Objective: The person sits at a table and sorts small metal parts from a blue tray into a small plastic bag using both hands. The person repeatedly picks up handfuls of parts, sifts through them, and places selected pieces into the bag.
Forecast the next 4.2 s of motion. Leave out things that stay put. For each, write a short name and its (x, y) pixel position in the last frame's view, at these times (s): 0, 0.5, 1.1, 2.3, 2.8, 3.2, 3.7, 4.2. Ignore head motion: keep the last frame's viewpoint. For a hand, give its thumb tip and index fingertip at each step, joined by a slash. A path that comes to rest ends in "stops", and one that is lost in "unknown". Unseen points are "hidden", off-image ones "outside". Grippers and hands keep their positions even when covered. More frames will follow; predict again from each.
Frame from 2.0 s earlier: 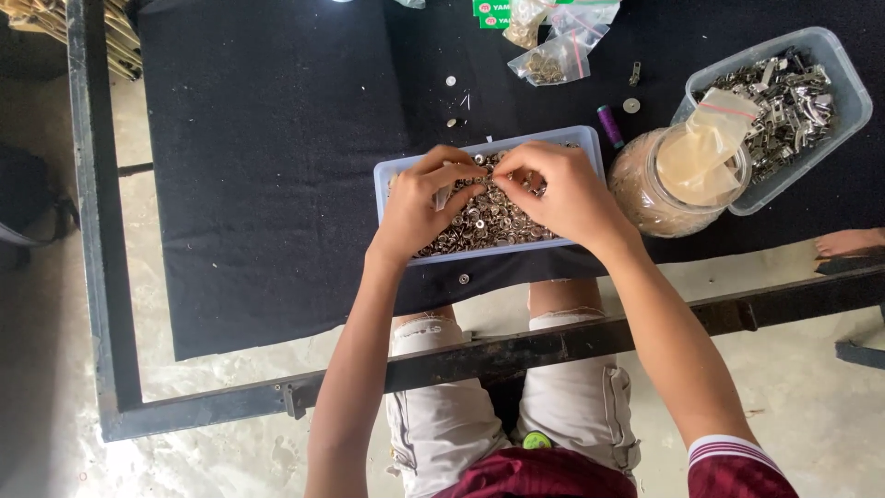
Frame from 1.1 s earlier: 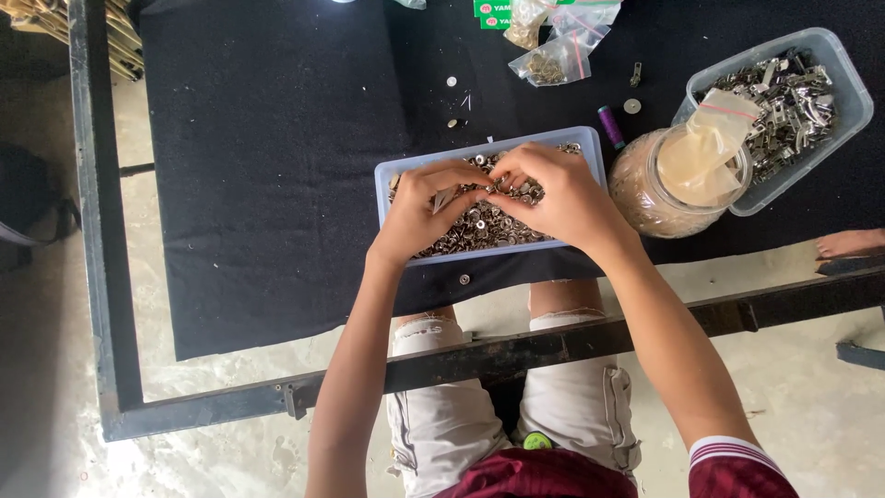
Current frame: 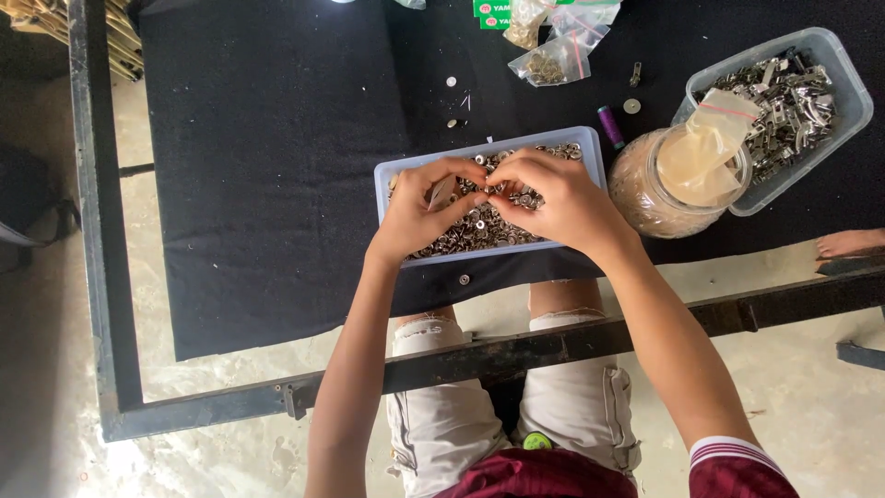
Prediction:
small clear zip bag: (441, 192) (444, 200) (436, 196) (450, 197) (455, 204) (450, 188) (445, 187) (459, 196)
left hand: (487, 197)/(490, 169) (489, 198)/(500, 182) (489, 197)/(491, 184) (486, 203)/(497, 187) (493, 214)/(499, 201) (484, 189)/(486, 164) (472, 180)/(488, 167) (483, 192)/(492, 178)
right hand: (493, 196)/(490, 183) (495, 198)/(493, 190) (495, 195)/(495, 196) (493, 201)/(493, 203) (501, 206)/(506, 210) (501, 179)/(490, 171) (511, 168)/(496, 166) (505, 180)/(496, 173)

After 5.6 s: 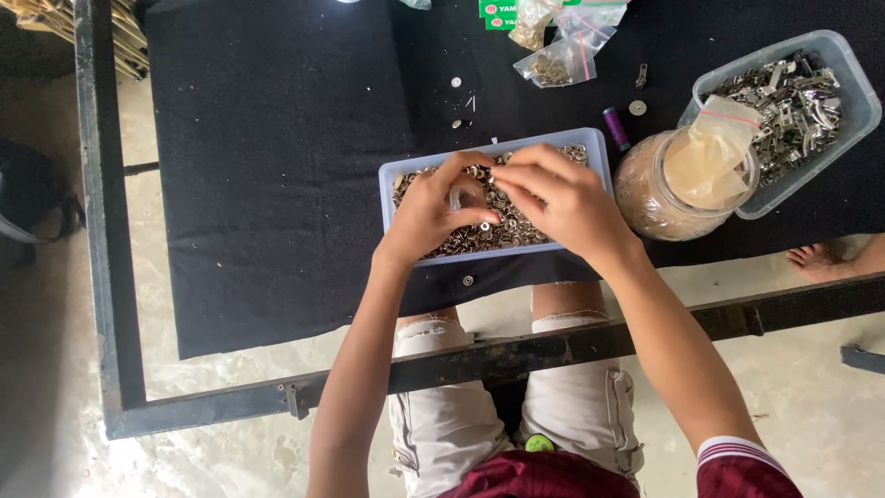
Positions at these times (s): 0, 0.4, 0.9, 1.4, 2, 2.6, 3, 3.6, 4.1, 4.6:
small clear zip bag: (465, 196) (464, 200) (467, 203) (477, 182) (465, 172) (463, 171) (464, 173) (455, 163) (467, 185) (472, 192)
left hand: (501, 224)/(494, 159) (501, 238)/(498, 158) (500, 242)/(496, 158) (493, 196)/(495, 166) (480, 187)/(462, 174) (481, 183)/(458, 164) (481, 183)/(466, 160) (477, 172)/(459, 153) (474, 201)/(466, 169) (468, 202)/(485, 171)
right hand: (502, 179)/(492, 176) (488, 207)/(472, 203) (477, 224)/(465, 210) (502, 182)/(497, 171) (499, 202)/(497, 184) (513, 173)/(498, 163) (512, 174)/(501, 161) (514, 171)/(498, 162) (497, 198)/(497, 170) (505, 185)/(496, 179)

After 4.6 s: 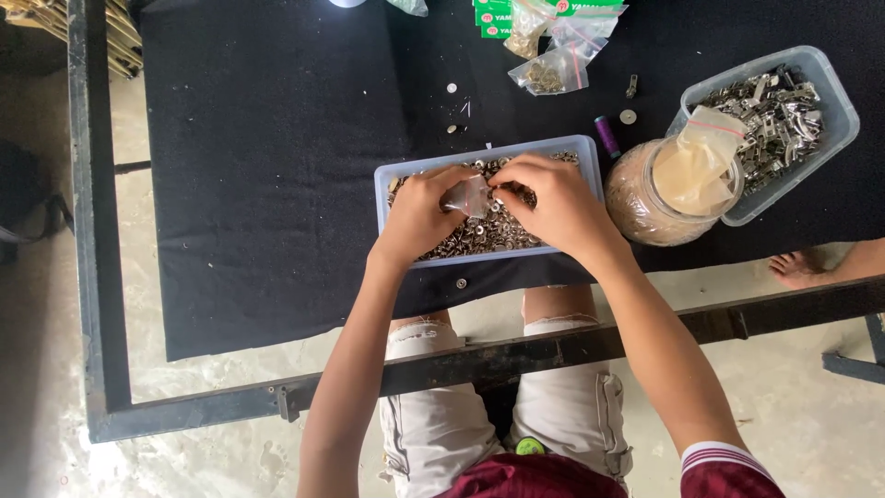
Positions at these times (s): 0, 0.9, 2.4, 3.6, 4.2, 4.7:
small clear zip bag: (467, 196) (466, 197) (469, 197) (473, 189) (445, 170) (458, 168)
left hand: (464, 206)/(480, 176) (464, 207)/(476, 181) (489, 221)/(479, 181) (493, 209)/(479, 174) (464, 185)/(456, 139) (472, 180)/(467, 148)
right hand: (500, 190)/(492, 183) (489, 197)/(482, 187) (482, 195)/(480, 179) (488, 210)/(482, 195) (484, 205)/(474, 187) (496, 178)/(487, 174)

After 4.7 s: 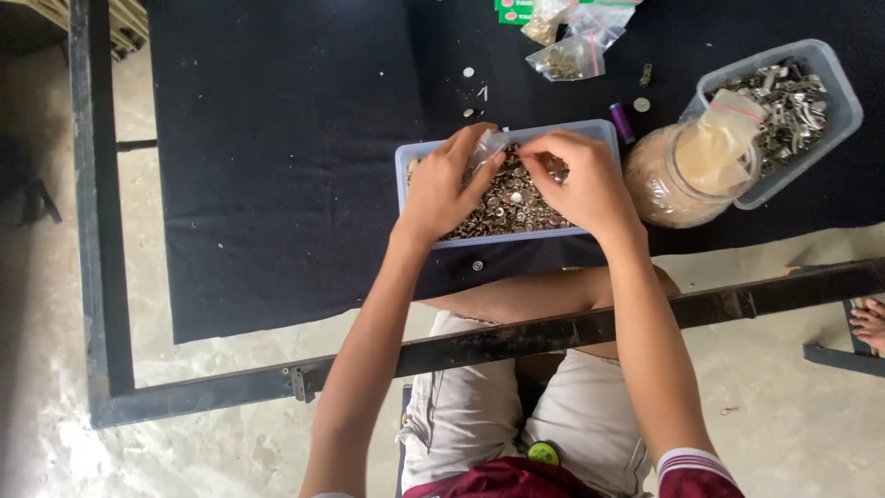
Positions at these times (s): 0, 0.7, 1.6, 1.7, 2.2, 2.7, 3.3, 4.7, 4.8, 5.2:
small clear zip bag: (485, 149) (431, 180) (455, 198) (453, 198) (433, 165) (360, 156) (352, 144) (434, 189) stops
left hand: (499, 161)/(495, 130) (450, 191)/(447, 149) (470, 223)/(460, 178) (470, 222)/(464, 175) (442, 180)/(440, 151) (351, 154)/(335, 113) (367, 146)/(349, 126) (455, 182)/(463, 175) stops
right hand: (523, 160)/(515, 156) (494, 211)/(486, 197) (496, 195)/(494, 182) (486, 193)/(479, 183) (509, 175)/(497, 166) (470, 213)/(466, 207) (467, 191)/(462, 166) (464, 187)/(455, 175) stops

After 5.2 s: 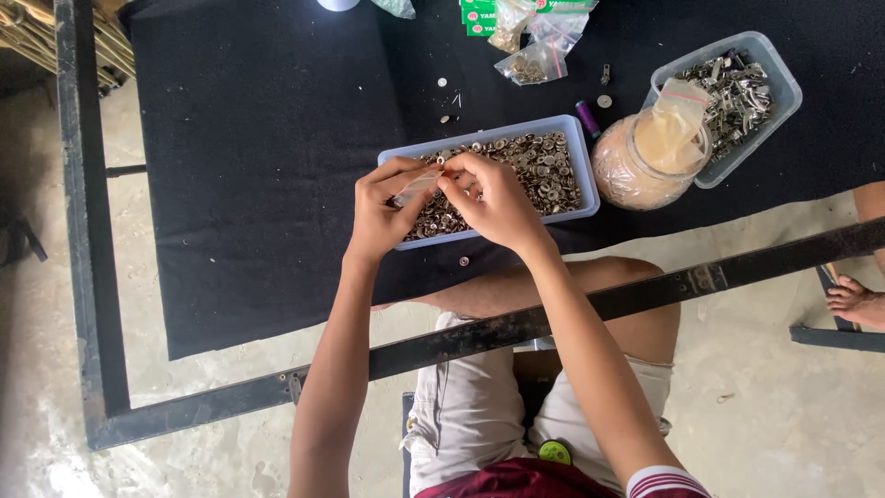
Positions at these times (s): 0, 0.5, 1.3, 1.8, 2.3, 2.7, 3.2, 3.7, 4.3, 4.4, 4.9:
small clear zip bag: (416, 187) (412, 186) (418, 197) (408, 192) (412, 190) (417, 186) (391, 175) (377, 165) (398, 195) (399, 197) (409, 197)
left hand: (434, 180)/(441, 171) (437, 178)/(440, 171) (438, 188)/(434, 182) (433, 178)/(429, 170) (443, 186)/(434, 161) (448, 195)/(437, 175) (356, 164)/(397, 151) (389, 153)/(388, 144) (413, 202)/(416, 184) (415, 199)/(418, 184) (428, 187)/(429, 177)
right hand: (439, 182)/(435, 172) (439, 184)/(436, 173) (442, 181)/(439, 173) (445, 184)/(435, 174) (453, 176)/(446, 167) (457, 173)/(453, 167) (448, 172)/(441, 169) (421, 207)/(426, 190) (434, 201)/(429, 185) (433, 202)/(429, 187) (432, 184)/(428, 177)

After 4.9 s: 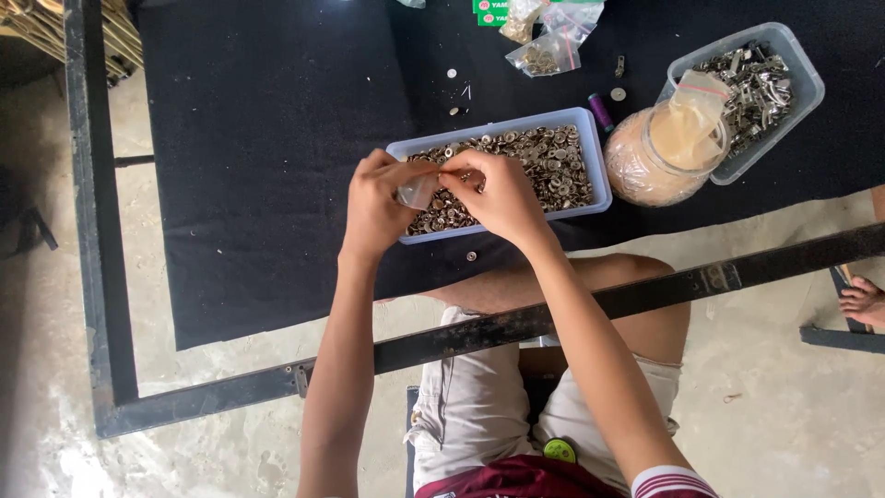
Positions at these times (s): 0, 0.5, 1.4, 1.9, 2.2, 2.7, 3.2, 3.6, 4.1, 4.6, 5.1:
small clear zip bag: (418, 191) (417, 191) (417, 194) (416, 196) (416, 193) (417, 184) (430, 190) (425, 180) (377, 137) (381, 135) (397, 148)
left hand: (437, 181)/(439, 171) (438, 178)/(442, 175) (436, 181)/(441, 177) (440, 182)/(443, 178) (440, 176)/(444, 172) (459, 209)/(440, 159) (459, 199)/(446, 169) (453, 196)/(438, 159) (377, 145)/(380, 116) (373, 143)/(379, 116) (425, 159)/(391, 118)
right hand: (442, 178)/(437, 170) (442, 180)/(441, 171) (437, 185)/(440, 171) (443, 185)/(438, 173) (449, 178)/(444, 166) (457, 173)/(459, 159) (449, 181)/(453, 167) (435, 187)/(435, 181) (429, 189)/(446, 164) (442, 183)/(443, 174) (444, 186)/(441, 176)

